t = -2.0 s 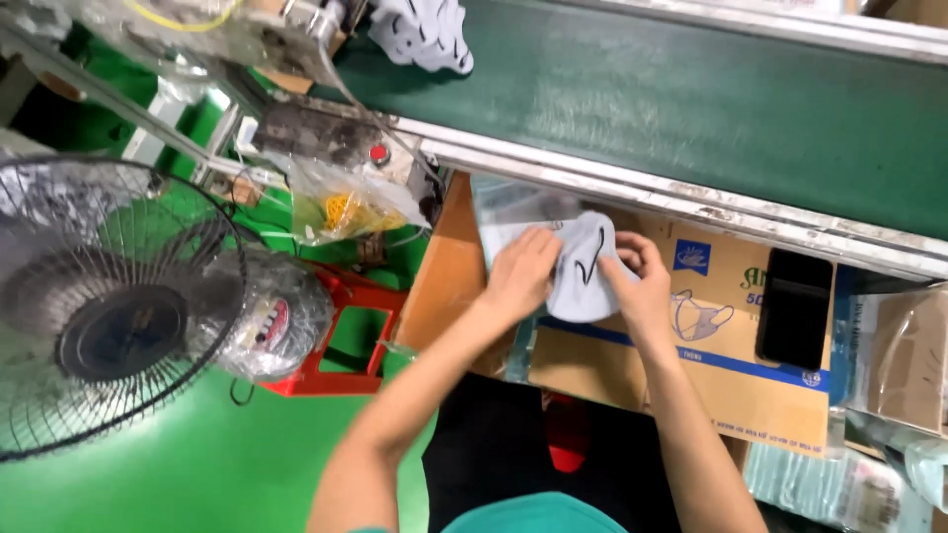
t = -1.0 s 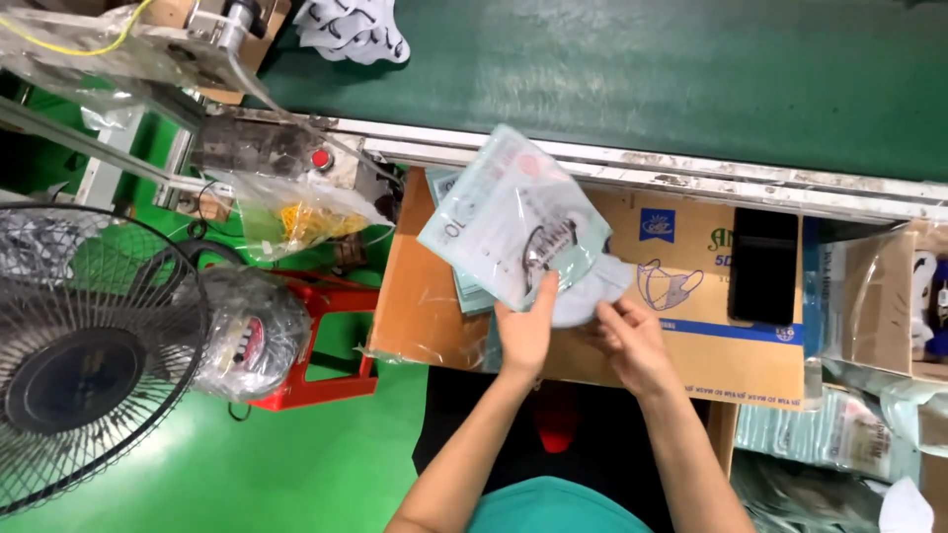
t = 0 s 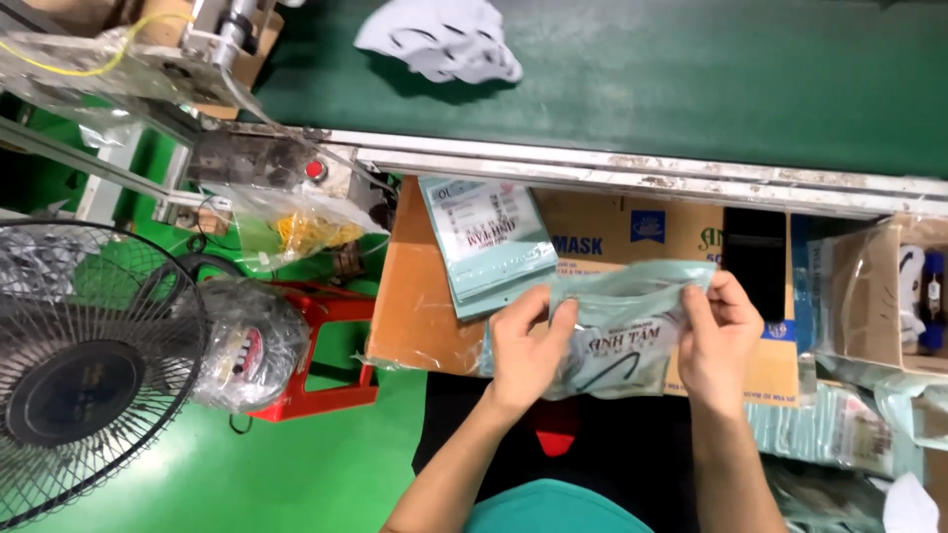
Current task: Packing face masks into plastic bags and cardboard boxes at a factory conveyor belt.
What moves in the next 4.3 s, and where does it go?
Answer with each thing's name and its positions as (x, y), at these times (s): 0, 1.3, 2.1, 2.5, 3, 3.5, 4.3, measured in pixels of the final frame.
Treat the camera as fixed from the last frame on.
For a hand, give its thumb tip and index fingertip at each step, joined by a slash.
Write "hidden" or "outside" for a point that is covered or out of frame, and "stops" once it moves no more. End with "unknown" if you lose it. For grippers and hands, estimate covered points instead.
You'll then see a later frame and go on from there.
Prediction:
mint-green plastic mask bag: (622, 329) (789, 90) stops
left hand: (569, 301)/(570, 293) (557, 304)/(557, 284) (567, 333)/(570, 323) (565, 336)/(570, 325) (568, 334)/(571, 326) (569, 340)/(571, 332) (560, 343)/(562, 336)
right hand: (688, 287)/(690, 286) (827, 263)/(811, 261) (619, 318)/(617, 299) (654, 328)/(643, 312) (668, 321)/(653, 308) (667, 323)/(654, 310) (654, 327)/(639, 317)

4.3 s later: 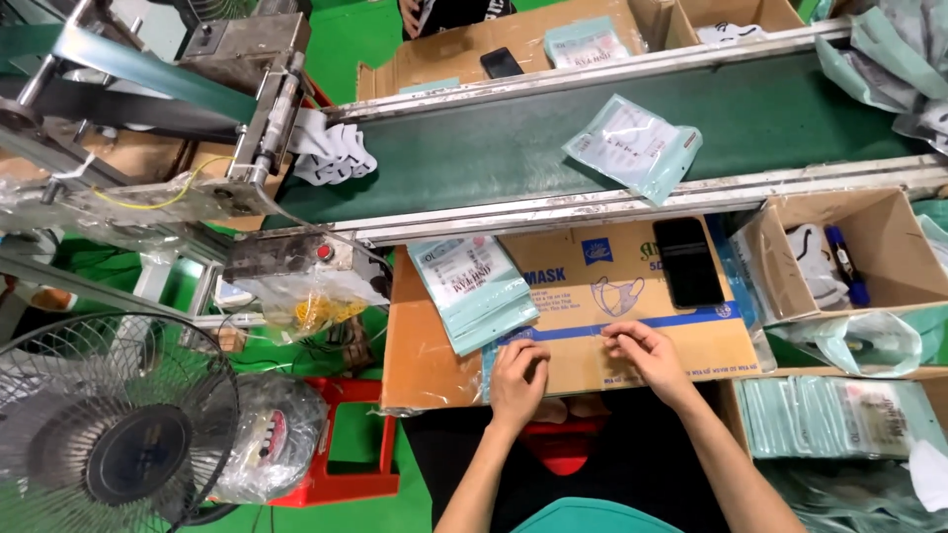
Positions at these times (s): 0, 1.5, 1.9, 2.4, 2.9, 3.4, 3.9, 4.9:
stack of grey face masks: (332, 152) (383, 166) (547, 241) (585, 277) (574, 266) (519, 291) (565, 266) (561, 307)
mint-green plastic mask bag: (472, 289) (472, 289) (472, 289) (472, 289) (471, 267) (464, 279) (554, 236) (555, 309)
left hand: (543, 363)/(543, 355) (427, 261)/(399, 234) (558, 283)/(533, 244) (595, 318)/(547, 253) (492, 292)/(490, 284) (488, 298)/(491, 279) (524, 287)/(505, 266) (555, 294)/(549, 267)
right hand: (621, 339)/(607, 334) (430, 178)/(411, 175) (581, 272)/(589, 191) (588, 311)/(604, 242) (600, 265)/(590, 260) (534, 284)/(531, 281) (581, 272)/(586, 259) (594, 332)/(593, 301)

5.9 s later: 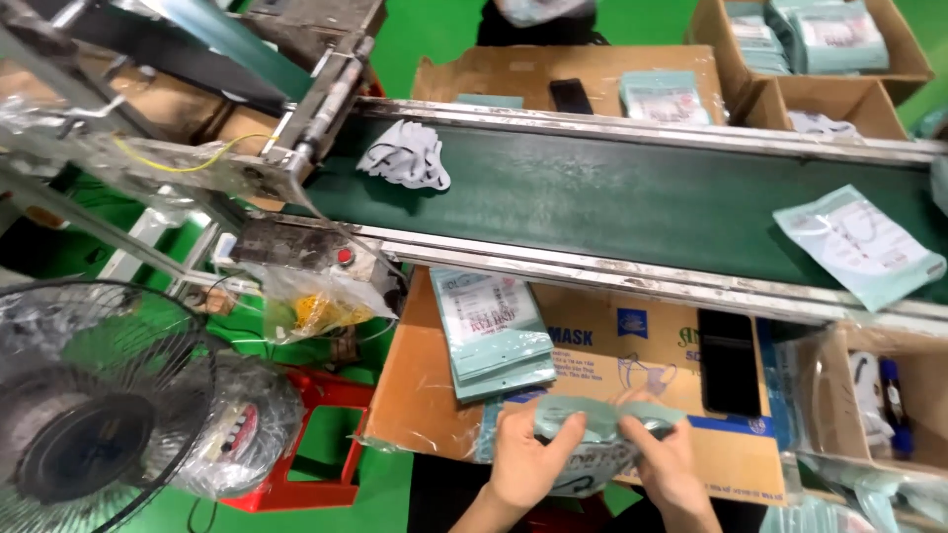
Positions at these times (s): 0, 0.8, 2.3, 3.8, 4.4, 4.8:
mint-green plastic mask bag: (595, 440) (830, 337) hidden hidden hidden hidden
stack of grey face masks: (406, 155) (406, 155) (600, 374) (519, 352) (547, 362) (555, 377)
mint-green plastic mask bag: (492, 326) (492, 326) (492, 326) (466, 314) (517, 329) (526, 339)
left hand: (580, 420)/(584, 406) (567, 378)/(564, 350) (607, 435)/(579, 351) (488, 357)/(494, 349) (535, 367)/(532, 362) (549, 379)/(536, 357)
right hand: (638, 420)/(635, 413) (810, 373)/(802, 365) (596, 430)/(627, 349) (552, 338)/(543, 333) (566, 370)/(573, 358) (578, 370)/(586, 356)

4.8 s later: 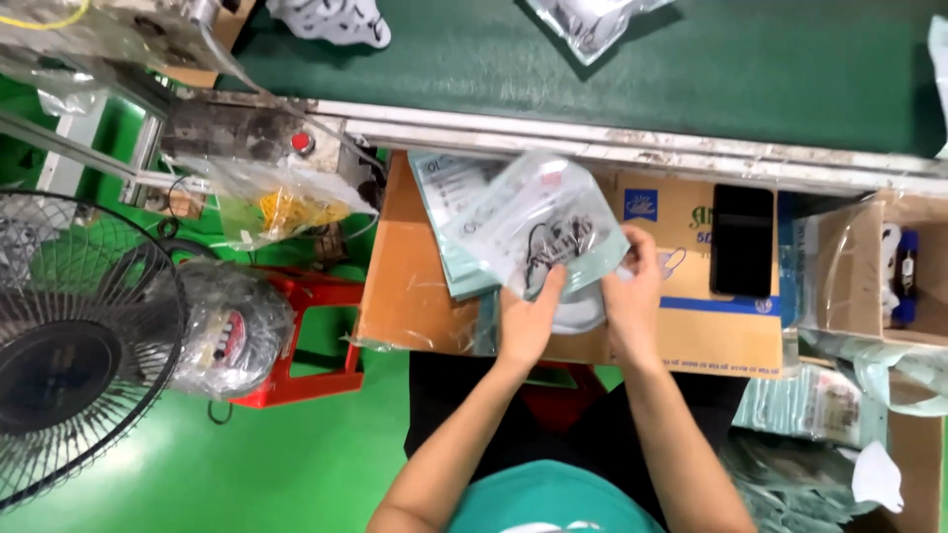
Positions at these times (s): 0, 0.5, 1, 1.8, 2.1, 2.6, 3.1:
stack of grey face masks: (570, 271) (577, 224) (576, 246) (701, 359) (712, 354) hidden hidden
mint-green plastic mask bag: (536, 225) (555, 208) (596, 240) (800, 349) (809, 328) (853, 147) (937, 17)
left hand: (562, 267)/(548, 243) (589, 291)/(584, 264) (622, 364)/(630, 347) (625, 302)/(625, 288) (637, 282)/(638, 282) (721, 208)/(712, 208) (782, 106)/(771, 87)
right hand: (596, 255)/(605, 239) (634, 261)/(621, 248) (641, 285)/(640, 268) (762, 306)/(769, 296) (761, 288)/(761, 287) (735, 232)/(728, 224) (816, 155)/(802, 151)

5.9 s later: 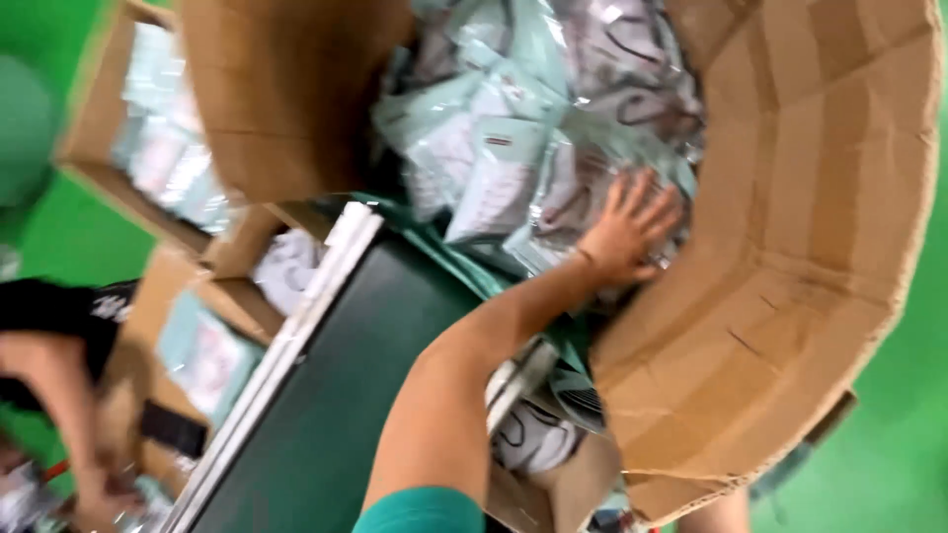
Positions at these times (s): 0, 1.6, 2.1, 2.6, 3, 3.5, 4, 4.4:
stack of grey face masks: outside outside outside (160, 431) (145, 519) (121, 529) outside outside
left hand: (657, 266)/(679, 201) (701, 390)/(716, 370) (304, 459)/(259, 443) outside outside outside outside outside

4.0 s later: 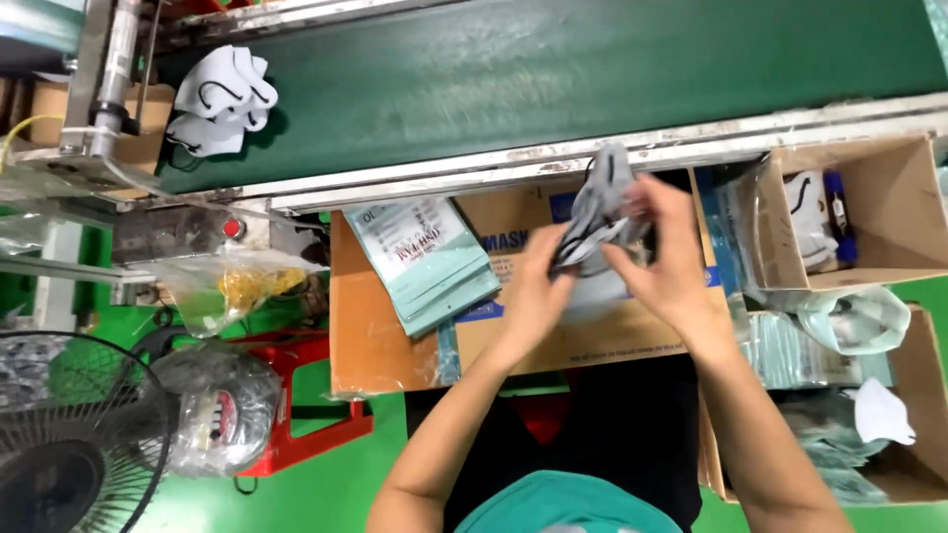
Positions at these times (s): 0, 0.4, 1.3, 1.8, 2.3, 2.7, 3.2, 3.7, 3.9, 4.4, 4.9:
stack of grey face masks: (600, 230) (605, 269) (574, 286) (556, 280) (485, 272) (514, 275) (498, 279) (520, 251) (498, 300) (535, 368) (549, 378)
mint-green plastic mask bag: (422, 262) (422, 262) (422, 262) (423, 261) (418, 269) (446, 250) (464, 266) (507, 242) (510, 291) (540, 339) (554, 353)
left hand: (578, 273)/(575, 232) (578, 297)/(565, 222) (583, 315)/(539, 245) (459, 284)/(453, 273) (459, 276)/(458, 264) (481, 292)/(476, 281) (506, 298)/(492, 280) (563, 321)/(570, 317) (558, 374)/(559, 356) (491, 339)/(489, 326) (509, 342)/(510, 332)
right hand: (610, 248)/(640, 185) (595, 304)/(645, 207) (567, 326)/(608, 225) (586, 280)/(583, 257) (505, 252)/(505, 231) (524, 266)/(536, 249) (532, 266)/(552, 231) (574, 275)/(568, 271) (579, 290)/(582, 264) (616, 282)/(621, 262) (621, 287)/(619, 272)

